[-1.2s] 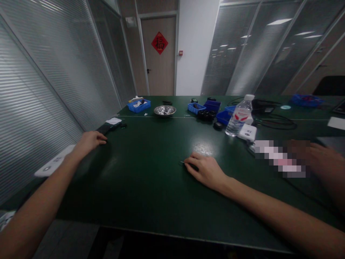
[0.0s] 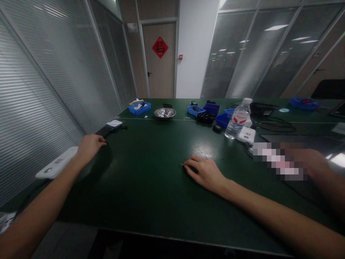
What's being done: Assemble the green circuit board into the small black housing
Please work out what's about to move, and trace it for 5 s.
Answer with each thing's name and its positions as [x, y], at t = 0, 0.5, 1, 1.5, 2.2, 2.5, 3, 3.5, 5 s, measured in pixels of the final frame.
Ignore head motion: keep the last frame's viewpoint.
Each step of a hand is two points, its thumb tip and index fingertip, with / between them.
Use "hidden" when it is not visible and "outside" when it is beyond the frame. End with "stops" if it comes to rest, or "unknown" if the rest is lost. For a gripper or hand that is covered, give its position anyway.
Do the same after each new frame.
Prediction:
small black housing: hidden [107, 143] [132, 146] [180, 175] [176, 168] [176, 167] [176, 167] [176, 168] [180, 170]
tiny green circuit board: hidden hidden hidden [181, 173] [177, 166] [177, 166] [177, 165] [175, 166] hidden
left hand: [106, 143]/[105, 143] [106, 143]/[105, 144] [131, 146]/[133, 146] [178, 178]/[185, 176] [176, 170]/[176, 167] [176, 169]/[175, 166] [175, 168]/[175, 166] [175, 171]/[176, 165] [178, 171]/[181, 166]
right hand: [187, 167]/[184, 166] [187, 168]/[184, 166] [187, 167]/[184, 166] [186, 167]/[184, 166] [187, 169]/[187, 167] [187, 169]/[187, 168] [187, 170]/[187, 169] [186, 170]/[187, 169] [184, 171]/[184, 175]

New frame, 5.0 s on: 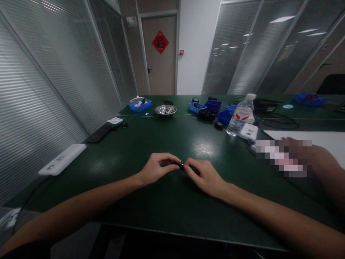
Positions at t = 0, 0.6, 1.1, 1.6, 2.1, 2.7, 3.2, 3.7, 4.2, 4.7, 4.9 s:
small black housing: [181, 167] [178, 169] [170, 167] [170, 168] [170, 168] [170, 168] [170, 168] [173, 166] [171, 161] [117, 138] hidden
small metal-tipped pry tool: [184, 165] [185, 161] [187, 158] stops
left hand: [179, 168]/[182, 163] [178, 174]/[185, 164] [174, 171]/[183, 160] [177, 174]/[175, 152] [178, 174]/[176, 152] [177, 175]/[176, 152] [177, 174]/[176, 152] [172, 167]/[176, 164] [169, 164]/[174, 161] [116, 140]/[117, 136] [112, 139]/[113, 137]
right hand: [186, 168]/[185, 172] [187, 167]/[185, 167] [190, 161]/[190, 160] stops

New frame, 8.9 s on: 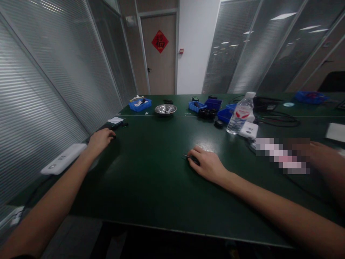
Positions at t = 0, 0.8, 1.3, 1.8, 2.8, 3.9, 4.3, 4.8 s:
left hand: [113, 138]/[115, 136] [113, 138]/[115, 135] [113, 137]/[114, 137] [112, 138]/[113, 139] [176, 167]/[185, 161] [172, 160]/[177, 160] stops

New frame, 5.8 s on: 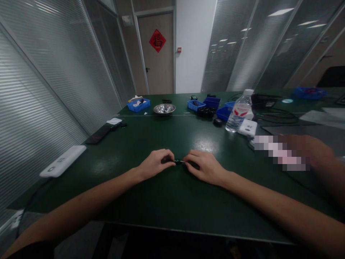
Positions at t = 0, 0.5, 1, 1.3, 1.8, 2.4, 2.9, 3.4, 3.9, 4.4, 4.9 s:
tiny green circuit board: [178, 160] [179, 158] hidden hidden hidden hidden hidden hidden [178, 158] [169, 153] [168, 153]
left hand: [175, 165]/[175, 162] [176, 164]/[178, 159] [175, 162]/[177, 158] [176, 161]/[177, 158] [177, 165]/[180, 164] [177, 165]/[181, 162] [180, 164]/[181, 158] [178, 163]/[182, 158] [175, 164]/[181, 160] [167, 153]/[171, 152] [161, 147]/[167, 146]

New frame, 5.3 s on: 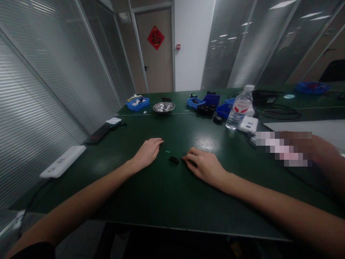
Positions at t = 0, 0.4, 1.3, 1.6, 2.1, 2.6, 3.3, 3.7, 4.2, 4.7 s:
small black housing: [174, 160] [174, 160] [167, 156] [137, 142] [107, 139] hidden hidden hidden hidden [130, 139]
left hand: [159, 148]/[165, 142] [159, 148]/[165, 143] [167, 158]/[172, 154] [136, 144]/[139, 139] [108, 139]/[106, 137] [107, 138]/[106, 136] [107, 138]/[107, 136] [106, 138]/[105, 138] [106, 138]/[106, 138] [128, 139]/[131, 139]

